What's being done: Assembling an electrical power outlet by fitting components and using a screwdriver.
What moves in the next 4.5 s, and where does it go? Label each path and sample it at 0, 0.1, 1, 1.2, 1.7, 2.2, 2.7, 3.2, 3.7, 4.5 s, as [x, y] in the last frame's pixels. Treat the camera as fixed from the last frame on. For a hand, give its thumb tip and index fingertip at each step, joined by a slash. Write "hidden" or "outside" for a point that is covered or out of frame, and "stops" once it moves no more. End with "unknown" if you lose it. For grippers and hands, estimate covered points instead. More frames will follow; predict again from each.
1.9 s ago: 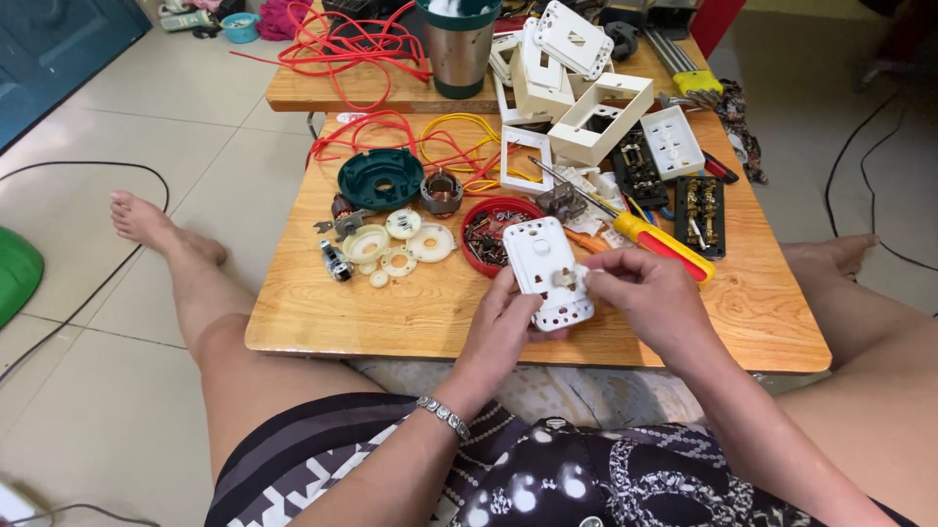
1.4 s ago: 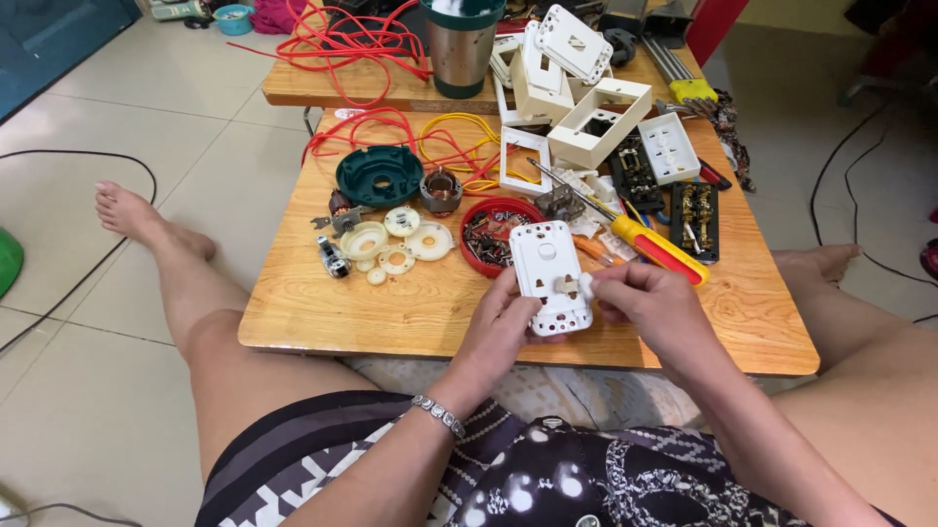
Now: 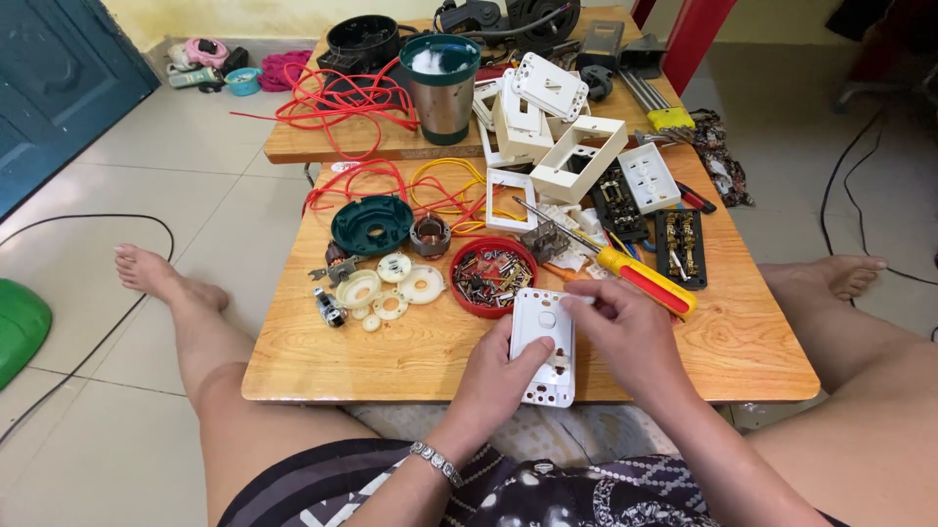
white outlet and switch plate with tape patch: [544, 347] [543, 346] [540, 344] [535, 339] [524, 333] stops
small white cleaning wad: [577, 300] [572, 302] [567, 310] [570, 323] [562, 343] [556, 350] [556, 353] [555, 357] [556, 358] [548, 359]
left hand: [543, 347]/[542, 327] [542, 345]/[541, 325] [532, 335]/[538, 319] [535, 329]/[541, 335] [525, 320]/[526, 321] [522, 322]/[508, 311] [525, 332]/[513, 312] [520, 327]/[514, 307] [509, 321]/[506, 305] [492, 316]/[501, 299]
right hand: [571, 308]/[567, 295] [563, 317]/[564, 298] [572, 321]/[576, 322] [565, 335]/[570, 330] [561, 357]/[564, 350] [554, 364]/[558, 356] [553, 368]/[559, 360] [555, 370]/[558, 361] [557, 371]/[562, 365] [557, 373]/[555, 359]

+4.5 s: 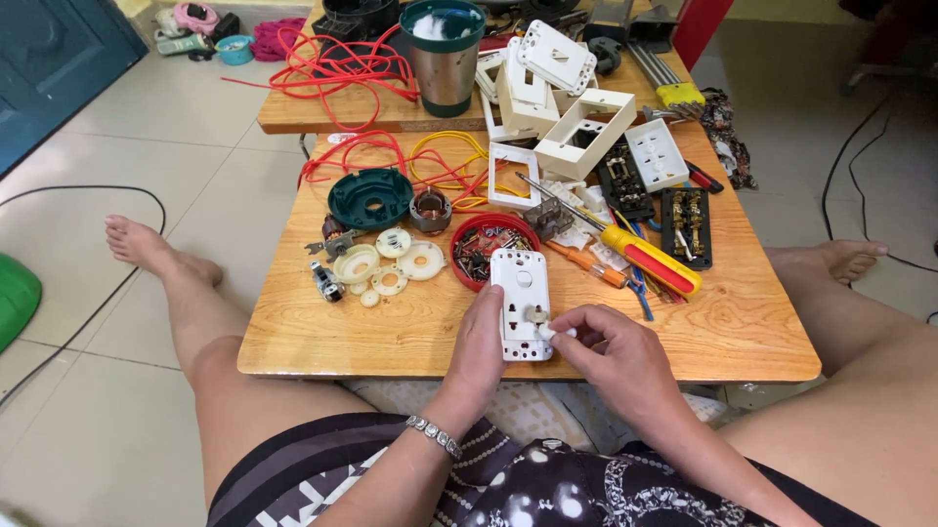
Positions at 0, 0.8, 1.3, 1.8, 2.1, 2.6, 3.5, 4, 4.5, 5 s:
small white cleaning wad: [550, 332] [514, 270] [503, 299] [516, 264] [538, 261] [528, 264] [540, 261] [531, 259] stops
left hand: [495, 287]/[504, 271] [490, 278]/[511, 281] [481, 277]/[506, 281] [502, 284]/[508, 264] [502, 287]/[506, 264] [535, 304]/[511, 268] stops
right hand: [558, 347]/[557, 333] [517, 283]/[517, 276] [511, 304]/[504, 296] [525, 270]/[524, 266] [536, 273]/[539, 258] [544, 274]/[531, 264] [542, 279]/[542, 256] [539, 268]/[537, 249] [546, 271]/[533, 265] [538, 276]/[538, 264]

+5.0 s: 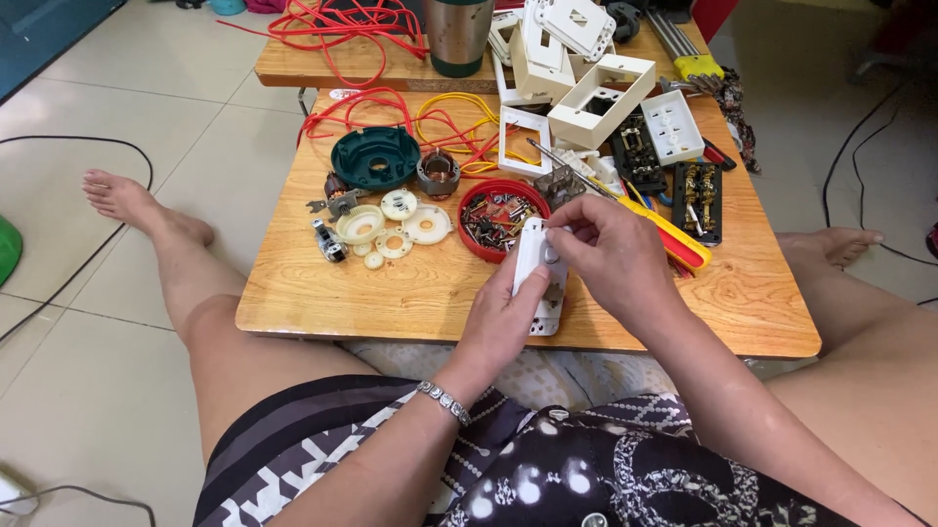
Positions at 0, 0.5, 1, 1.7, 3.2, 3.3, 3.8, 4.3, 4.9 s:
white outlet and switch plate with tape patch: [541, 277] [546, 279] [548, 278] [535, 272] [558, 253] [564, 259] [550, 253] stops
small white cleaning wad: [547, 230] [553, 212] [546, 222] [565, 239] [593, 261] [601, 233] [578, 275] [578, 246] [566, 242]
left hand: [546, 270]/[533, 237] [552, 274]/[537, 239] [551, 277]/[558, 277] [539, 265]/[533, 248] [549, 238]/[545, 229] [557, 242]/[552, 234] [519, 231]/[547, 235] [528, 235]/[560, 240] [536, 233]/[559, 233]
right hand: [553, 243]/[553, 231] [563, 219]/[559, 207] [552, 222]/[547, 212] [566, 251]/[568, 236] [591, 271]/[588, 262] [599, 246]/[597, 234] [585, 282]/[580, 269] [588, 256]/[582, 247] [567, 252]/[568, 245]

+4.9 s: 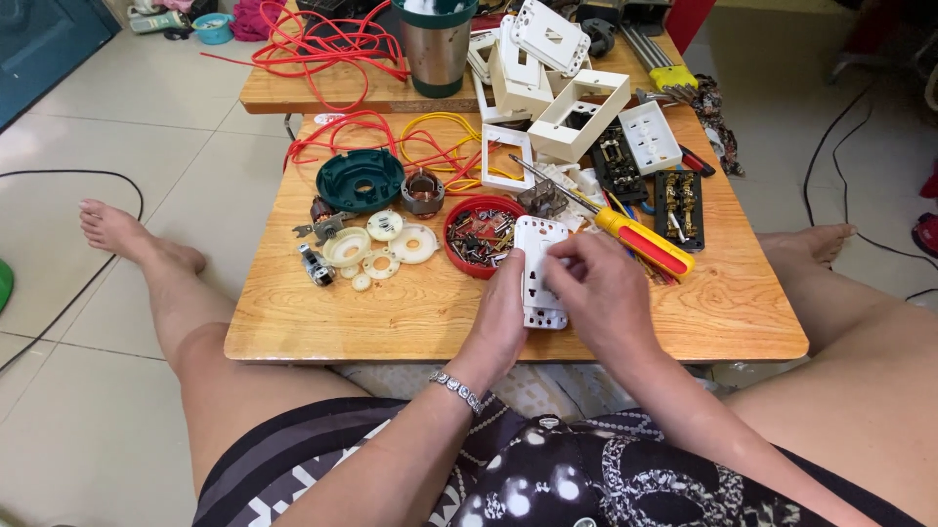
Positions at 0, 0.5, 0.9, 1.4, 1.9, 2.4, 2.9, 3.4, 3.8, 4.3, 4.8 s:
small white cleaning wad: [548, 256] [543, 242] [548, 241] [553, 235] [553, 229] [546, 224] [543, 228] [535, 260] [527, 302] [530, 305] [551, 312]
left hand: [518, 249]/[542, 247] [524, 250]/[553, 253] [527, 249]/[546, 249] [531, 249]/[545, 249] [531, 255]/[545, 252] [528, 243]/[559, 245] [518, 230]/[555, 241] [511, 236]/[554, 247] [497, 240]/[541, 251] stops
right hand: [550, 266]/[551, 260] [551, 247]/[545, 238] [554, 250]/[551, 240] [560, 244]/[556, 235] [558, 237]/[556, 227] [544, 235]/[547, 224] [541, 241]/[543, 231] [541, 268]/[540, 260] [533, 308]/[526, 300] [531, 313]/[528, 301] [543, 320]/[550, 312]

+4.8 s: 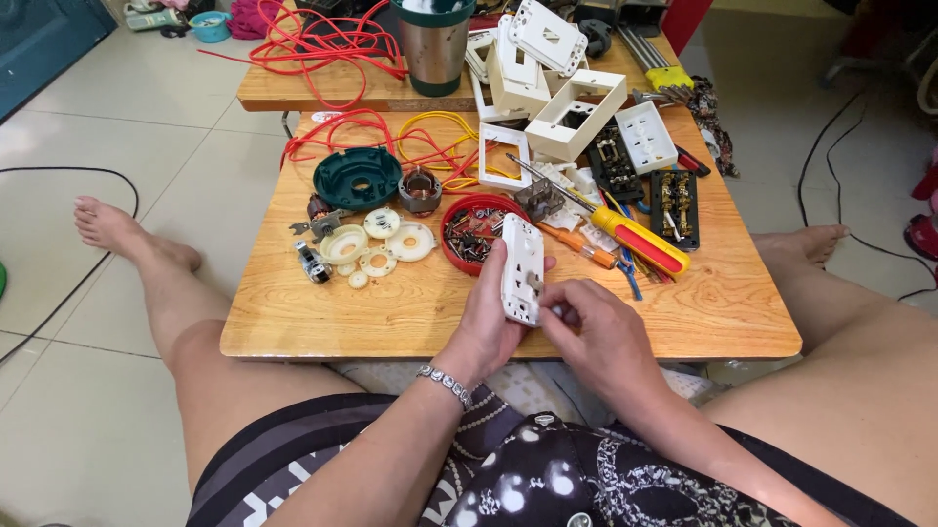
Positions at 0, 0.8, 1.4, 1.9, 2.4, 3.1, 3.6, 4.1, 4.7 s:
white outlet and switch plate with tape patch: [522, 271] [522, 269] [521, 270] [520, 270] [535, 283] [537, 283] [542, 283] stops
small white cleaning wad: [545, 309] [553, 309] [534, 319] [555, 313] [569, 241] [571, 245] [578, 253] [587, 253] [576, 275]
left hand: [495, 234]/[528, 238] [491, 239]/[527, 240] [490, 236]/[526, 236] [487, 240]/[524, 241] [502, 248]/[537, 255] [508, 247]/[537, 259] [523, 250]/[540, 254] [546, 256]/[547, 249] [545, 258]/[544, 249]
right hand: [537, 317]/[544, 309] [542, 319]/[546, 308] [536, 330]/[534, 322] [545, 323]/[549, 309] [573, 253]/[576, 245] [576, 256]/[577, 249] [577, 259]/[574, 262] [588, 264]/[594, 253] [575, 278]/[578, 282]

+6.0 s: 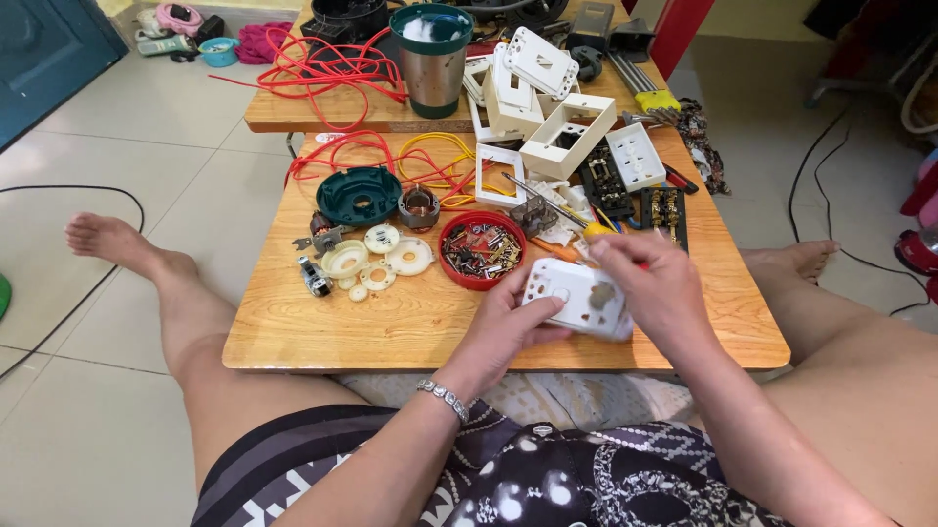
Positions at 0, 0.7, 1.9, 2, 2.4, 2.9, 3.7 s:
white outlet and switch plate with tape patch: [577, 299] [544, 292] [546, 292] [556, 287] [542, 291] [545, 283] [545, 284]
small white cleaning wad: [594, 242] hidden hidden [560, 268] [543, 272] [552, 263] [551, 268]
left hand: [565, 303]/[549, 266] [559, 308]/[563, 288] [562, 310]/[565, 292] [563, 306]/[567, 290] [564, 307]/[561, 287] [561, 308]/[558, 286] [561, 305]/[552, 283]
right hand: [595, 252]/[595, 243] [546, 275]/[545, 265] [547, 276]/[548, 268] [568, 264]/[568, 258] [544, 278]/[545, 267] [560, 271]/[557, 259] [556, 276]/[556, 264]

